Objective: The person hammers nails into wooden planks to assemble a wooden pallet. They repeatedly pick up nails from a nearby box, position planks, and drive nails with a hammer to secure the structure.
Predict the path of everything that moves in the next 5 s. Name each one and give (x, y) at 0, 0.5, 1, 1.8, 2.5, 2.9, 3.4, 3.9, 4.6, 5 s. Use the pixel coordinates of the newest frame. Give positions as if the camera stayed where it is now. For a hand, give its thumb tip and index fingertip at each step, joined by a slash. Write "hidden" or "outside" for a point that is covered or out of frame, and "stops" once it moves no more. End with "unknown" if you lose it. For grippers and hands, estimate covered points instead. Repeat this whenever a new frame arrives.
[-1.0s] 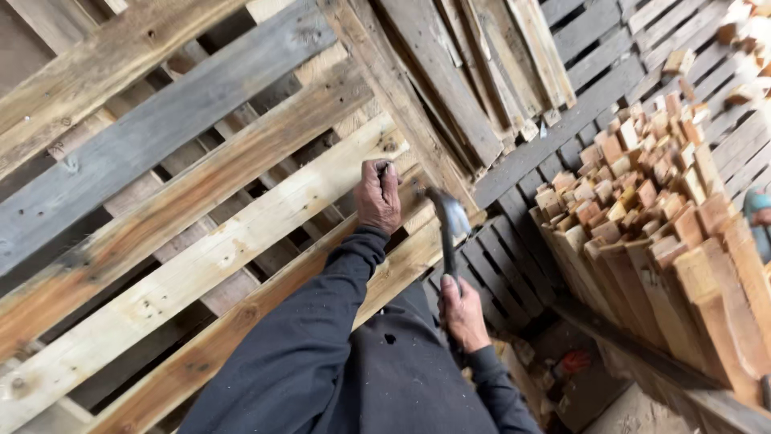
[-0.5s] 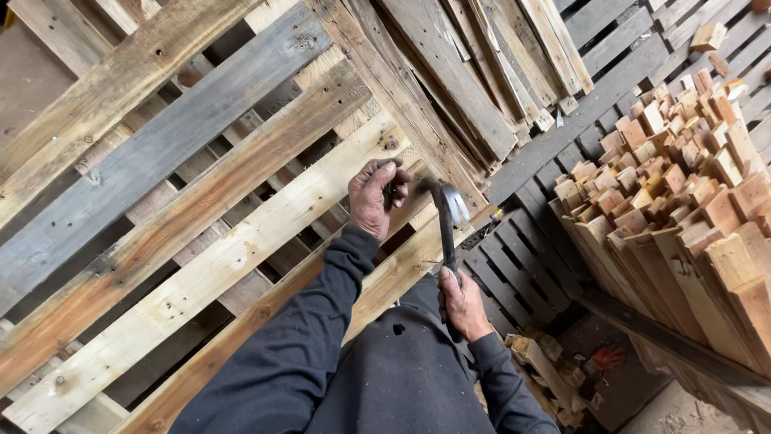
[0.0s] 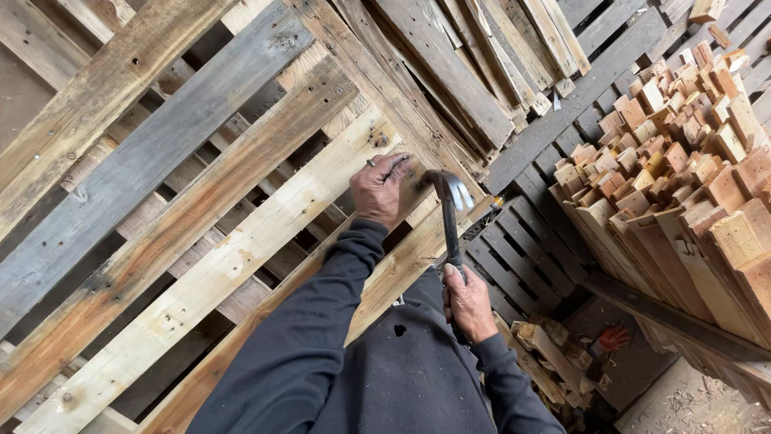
claw hammer with black handle: (451, 229) (455, 209) (478, 196) (588, 286) (456, 230) (471, 271) (475, 273) (540, 278) (711, 420) outside
handful of nails: (393, 168) (402, 168) (369, 155) (370, 155) (378, 195) (411, 230) (433, 210) (435, 207) (405, 223) (408, 226)
left hand: (409, 164)/(404, 153) (414, 166)/(412, 155) (374, 157)/(372, 146) (369, 156)/(372, 148) (375, 182)/(380, 171) (406, 208)/(411, 211) (447, 209)/(446, 201) (447, 207)/(447, 191) (410, 228)/(410, 216) (415, 224)/(412, 220)
right hand: (448, 267)/(446, 283) (455, 256)/(452, 273) (477, 251)/(468, 267) (493, 227)/(477, 231) (451, 282)/(451, 289) (464, 317)/(460, 312) (461, 322)/(458, 331) (523, 330)/(505, 321) (578, 396)/(539, 345) outside

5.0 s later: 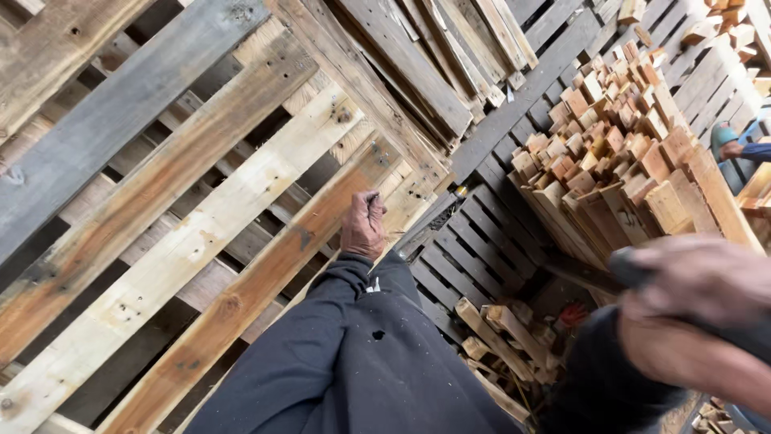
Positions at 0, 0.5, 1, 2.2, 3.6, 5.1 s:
claw hammer with black handle: (711, 316) (639, 252) (492, 206) (456, 228) (453, 218) (47, 221)
handful of nails: (371, 201) (359, 195) (362, 217) (384, 193) (345, 189) outside
left hand: (378, 199)/(375, 195) (374, 189)/(368, 191) (365, 207)/(360, 206) (401, 186)/(397, 175) (348, 184)/(343, 185) outside
right hand: (767, 393)/(689, 321) (536, 297)/(511, 279) (474, 266)/(463, 264) (475, 267)/(478, 274) (475, 242)/(481, 250) (109, 254)/(147, 249)

